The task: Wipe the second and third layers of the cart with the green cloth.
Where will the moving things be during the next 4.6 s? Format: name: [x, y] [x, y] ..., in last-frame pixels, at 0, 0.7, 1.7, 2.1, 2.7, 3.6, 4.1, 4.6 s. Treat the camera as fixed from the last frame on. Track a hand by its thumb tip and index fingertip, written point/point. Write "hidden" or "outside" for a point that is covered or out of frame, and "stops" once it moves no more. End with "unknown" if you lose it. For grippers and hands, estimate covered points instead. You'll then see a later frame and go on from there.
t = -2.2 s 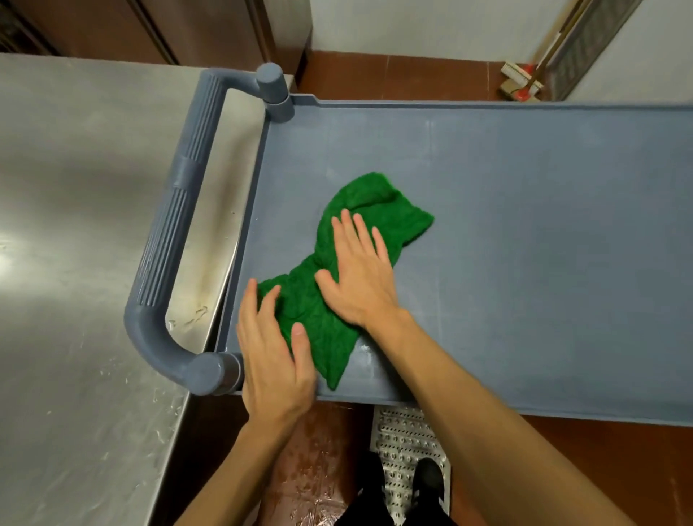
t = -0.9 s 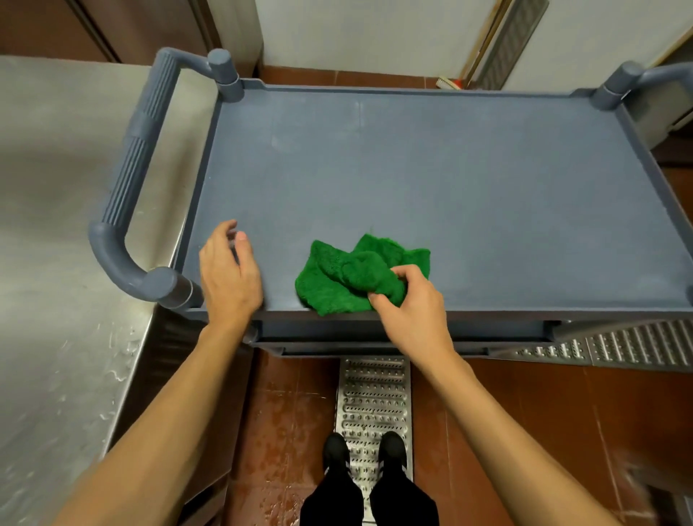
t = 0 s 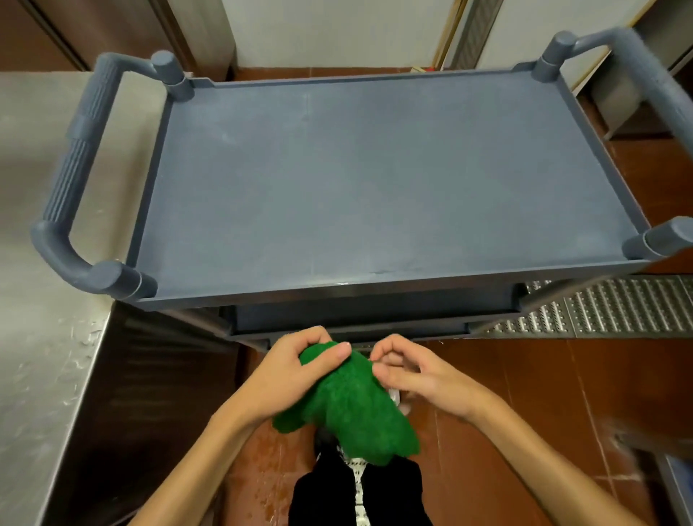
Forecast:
green cloth: [349, 401] [347, 329] [331, 298] [296, 204] [284, 217] [287, 236] [289, 260] [293, 285]
left hand: [349, 348]/[329, 365] [330, 341]/[310, 323] [288, 295]/[283, 284] [249, 202]/[237, 194] [255, 232]/[263, 214] [257, 258]/[262, 239] [255, 282]/[264, 263] [260, 306]/[271, 289]
right hand: [370, 374]/[369, 364] [369, 321]/[376, 306] [369, 276]/[364, 272] [342, 186]/[340, 178] [303, 215]/[304, 199] [320, 241]/[309, 228] [328, 261]/[316, 252] [332, 283]/[320, 273]

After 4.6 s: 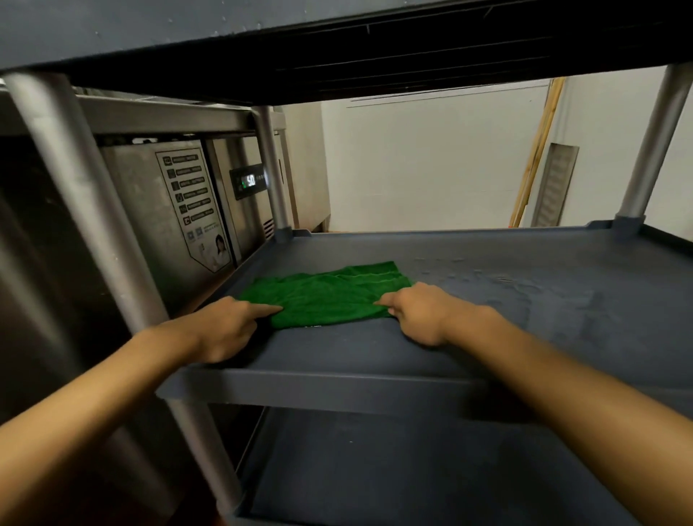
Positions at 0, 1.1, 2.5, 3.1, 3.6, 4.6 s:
green cloth: [325, 296] [342, 339] [348, 344] [379, 309] [454, 265] [467, 253]
left hand: [256, 315]/[286, 298] [230, 362]/[275, 353] [281, 384]/[291, 363] [280, 277]/[269, 289] [382, 207]/[379, 218] [432, 262]/[438, 249]
right hand: [395, 308]/[375, 297] [445, 357]/[394, 359] [426, 377]/[426, 375] [470, 249]/[483, 289] [537, 204]/[534, 216] [509, 260]/[498, 251]

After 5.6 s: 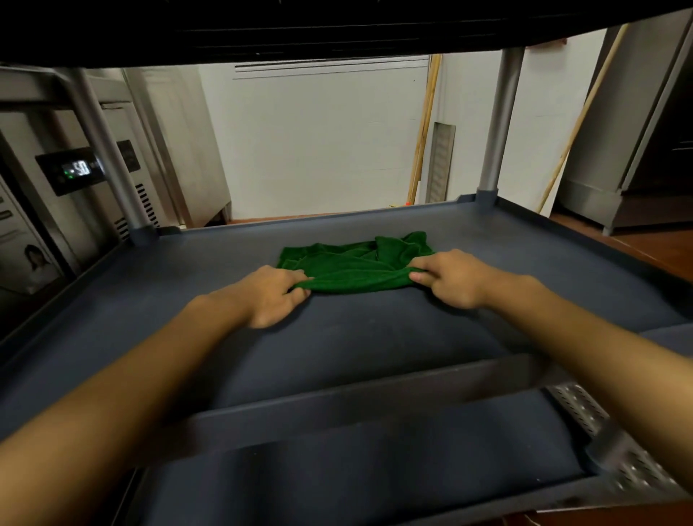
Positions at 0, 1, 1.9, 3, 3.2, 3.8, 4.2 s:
green cloth: [355, 266] [359, 328] [361, 344] [382, 350] [384, 340] [418, 201] [443, 260]
left hand: [305, 287]/[311, 275] [284, 365]/[298, 338] [345, 421]/[339, 328] [312, 391]/[314, 370] [320, 324]/[309, 336] [378, 138]/[370, 150] [411, 234]/[394, 235]
right hand: [411, 273]/[409, 276] [435, 343]/[462, 356] [420, 391]/[392, 332] [476, 352]/[457, 334] [468, 298]/[463, 302] [529, 118]/[519, 114] [521, 258]/[504, 235]

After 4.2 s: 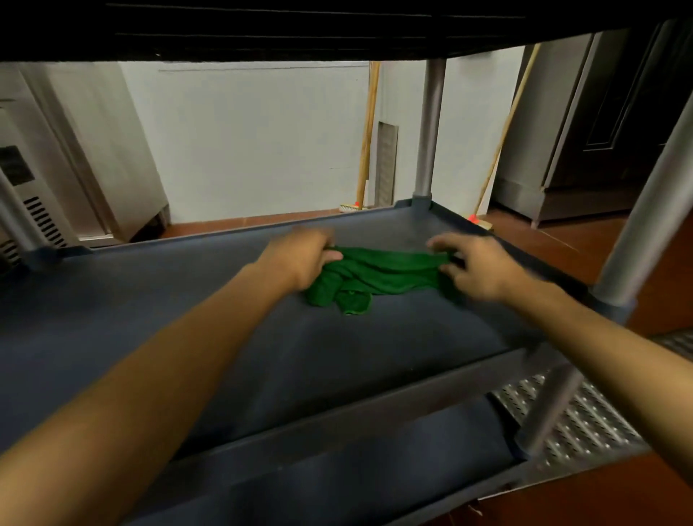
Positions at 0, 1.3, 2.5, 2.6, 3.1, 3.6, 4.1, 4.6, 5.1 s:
green cloth: [374, 274] [345, 342] outside outside [68, 390] [140, 397] [136, 400] [255, 284] [371, 202]
left hand: [340, 250]/[324, 250] [283, 367]/[309, 347] outside outside outside [42, 387]/[63, 345] [77, 419]/[64, 404] [197, 175]/[198, 202] [333, 139]/[322, 126]
right hand: [447, 270]/[431, 247] [406, 358]/[390, 354] [36, 478]/[33, 450] [45, 460]/[44, 439] [162, 288]/[157, 295] [214, 312]/[203, 279] [209, 334]/[233, 323] [302, 201]/[328, 189] [421, 114]/[433, 113]

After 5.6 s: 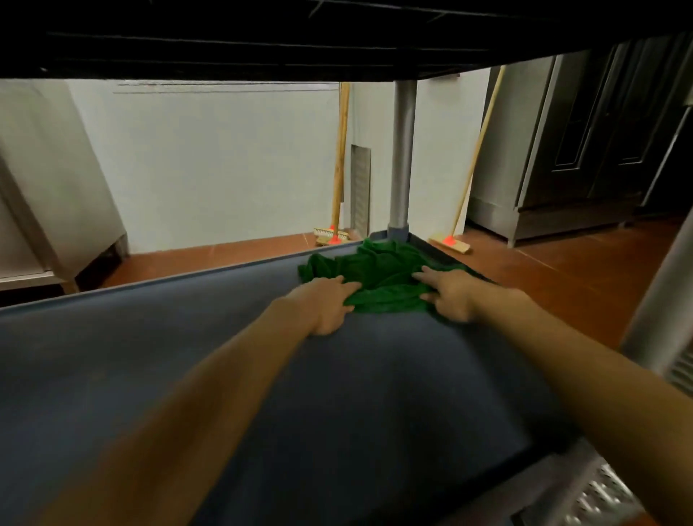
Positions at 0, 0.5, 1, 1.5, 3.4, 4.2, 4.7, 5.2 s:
green cloth: [381, 277] [390, 284] [429, 343] [435, 383] hidden hidden [44, 451] [107, 474]
left hand: [352, 308]/[358, 279] [372, 317]/[366, 303] [401, 384]/[391, 386] [379, 503]/[356, 375] unknown
right hand: [421, 294]/[413, 270] [454, 302]/[438, 291] [486, 371]/[542, 405] [428, 385]/[477, 330] unknown

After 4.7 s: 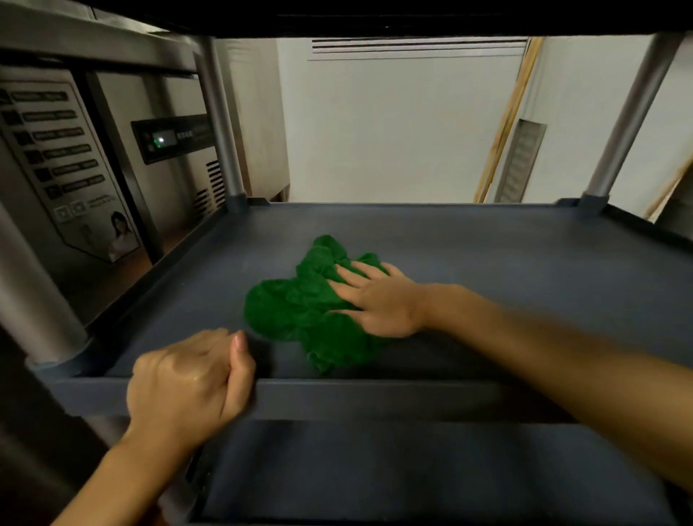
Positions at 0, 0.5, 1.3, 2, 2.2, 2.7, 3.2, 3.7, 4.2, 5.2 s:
green cloth: [319, 304] [374, 328] [537, 326] [244, 332] [195, 331] [243, 337] [526, 328] [574, 339] [432, 317] [497, 268]
left hand: [237, 327]/[225, 370] [243, 337]/[219, 374] [177, 352]/[168, 377] [163, 341]/[164, 368] [161, 341]/[162, 368] [162, 343]/[159, 376] [156, 356]/[164, 365] [464, 346]/[429, 379] [479, 356]/[441, 386] [455, 344]/[434, 391]
right hand: [333, 309]/[326, 277] [429, 341]/[397, 301] [603, 345]/[553, 302] [236, 356]/[215, 303] [194, 340]/[152, 298] [298, 331]/[260, 297] [607, 348]/[541, 308] [613, 342]/[569, 291] [424, 336]/[405, 285] [505, 259]/[497, 241]

